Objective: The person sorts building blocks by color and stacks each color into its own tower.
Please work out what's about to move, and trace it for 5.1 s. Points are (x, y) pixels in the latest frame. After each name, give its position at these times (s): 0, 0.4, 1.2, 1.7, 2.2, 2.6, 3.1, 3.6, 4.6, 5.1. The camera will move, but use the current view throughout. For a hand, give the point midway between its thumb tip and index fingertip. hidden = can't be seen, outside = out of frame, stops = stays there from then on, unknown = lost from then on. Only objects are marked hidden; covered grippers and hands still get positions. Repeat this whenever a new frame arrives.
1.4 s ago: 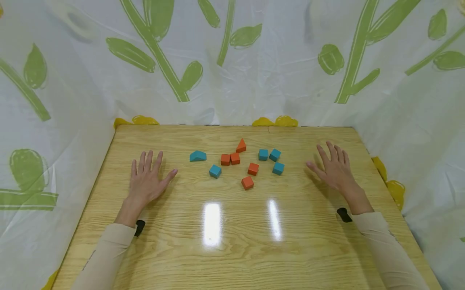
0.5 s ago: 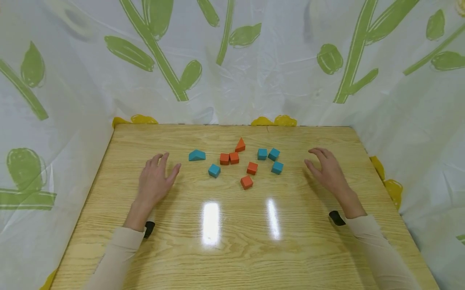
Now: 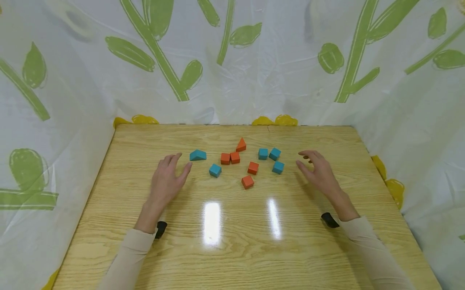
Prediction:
red cube block: (248, 182) (248, 182) (248, 182) (248, 182) (247, 181) (247, 182) (243, 184) (237, 187) (223, 196) (220, 199)
left hand: (184, 160) (195, 162) (219, 165) (236, 172) (245, 181) (246, 183) (242, 185) (236, 188) (225, 198) (220, 200)
right hand: (298, 159) (289, 161) (271, 168) (258, 175) (249, 181) (247, 182) (243, 186) (237, 189) (223, 199) (220, 203)

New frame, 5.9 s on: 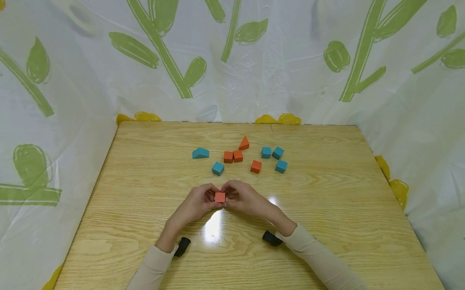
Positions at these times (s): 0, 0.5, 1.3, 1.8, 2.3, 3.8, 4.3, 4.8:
red cube block: (256, 167) (256, 167) (256, 166) (256, 166) (256, 167) (234, 189) (230, 194) (230, 194)
right hand: (220, 200) (224, 193) (243, 172) (250, 166) (251, 167) (233, 191) (229, 196) (228, 196)

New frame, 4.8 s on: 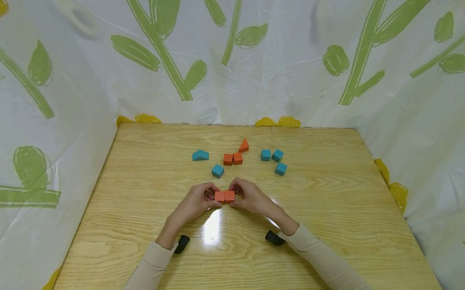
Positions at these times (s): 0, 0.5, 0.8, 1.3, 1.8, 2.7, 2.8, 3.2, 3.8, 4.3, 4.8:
red cube block: (238, 159) (238, 159) (238, 159) (238, 159) (237, 159) (238, 164) (239, 164) (240, 169) (238, 177) (231, 187) (224, 193)
right hand: (228, 199) (227, 195) (230, 183) (234, 164) (236, 156) (237, 164) (238, 165) (239, 171) (237, 180) (229, 190) (222, 196)

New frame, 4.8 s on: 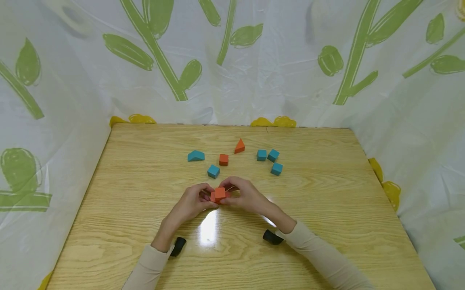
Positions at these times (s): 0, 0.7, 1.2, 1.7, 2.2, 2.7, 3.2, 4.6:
red cube block: (224, 160) (224, 160) (224, 160) (224, 160) (224, 160) (224, 160) (224, 159) (233, 170)
right hand: (218, 197) (213, 198) (213, 198) (214, 190) (221, 171) (222, 159) (223, 160) (232, 173)

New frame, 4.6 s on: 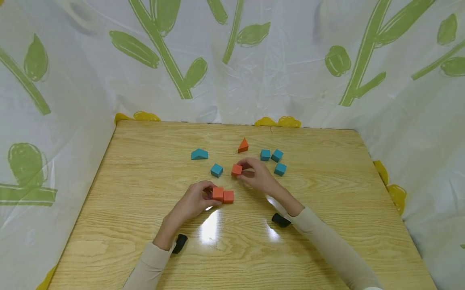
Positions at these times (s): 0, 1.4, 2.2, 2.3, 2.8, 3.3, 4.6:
red cube block: (237, 170) (229, 193) stops
right hand: (235, 172) (228, 195) (229, 184) (230, 181) (234, 164) (238, 151) (237, 146)

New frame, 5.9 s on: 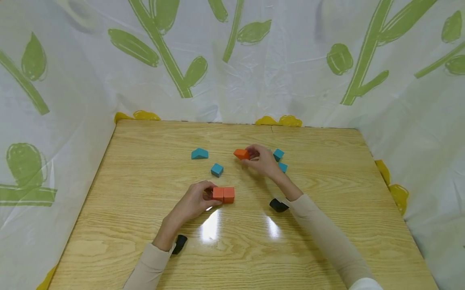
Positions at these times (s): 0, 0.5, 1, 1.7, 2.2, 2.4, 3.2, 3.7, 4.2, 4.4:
red triangular block: (241, 154) (243, 160) (241, 167) (232, 180) (226, 188) stops
left hand: (219, 199) (219, 199) (219, 199) (219, 199) (219, 199) (219, 199) (219, 199) (222, 194) (225, 188) (231, 187)
right hand: (242, 156) (244, 162) (242, 170) (232, 183) (226, 189) (224, 192) (222, 193) (224, 191) (235, 188) (242, 188)

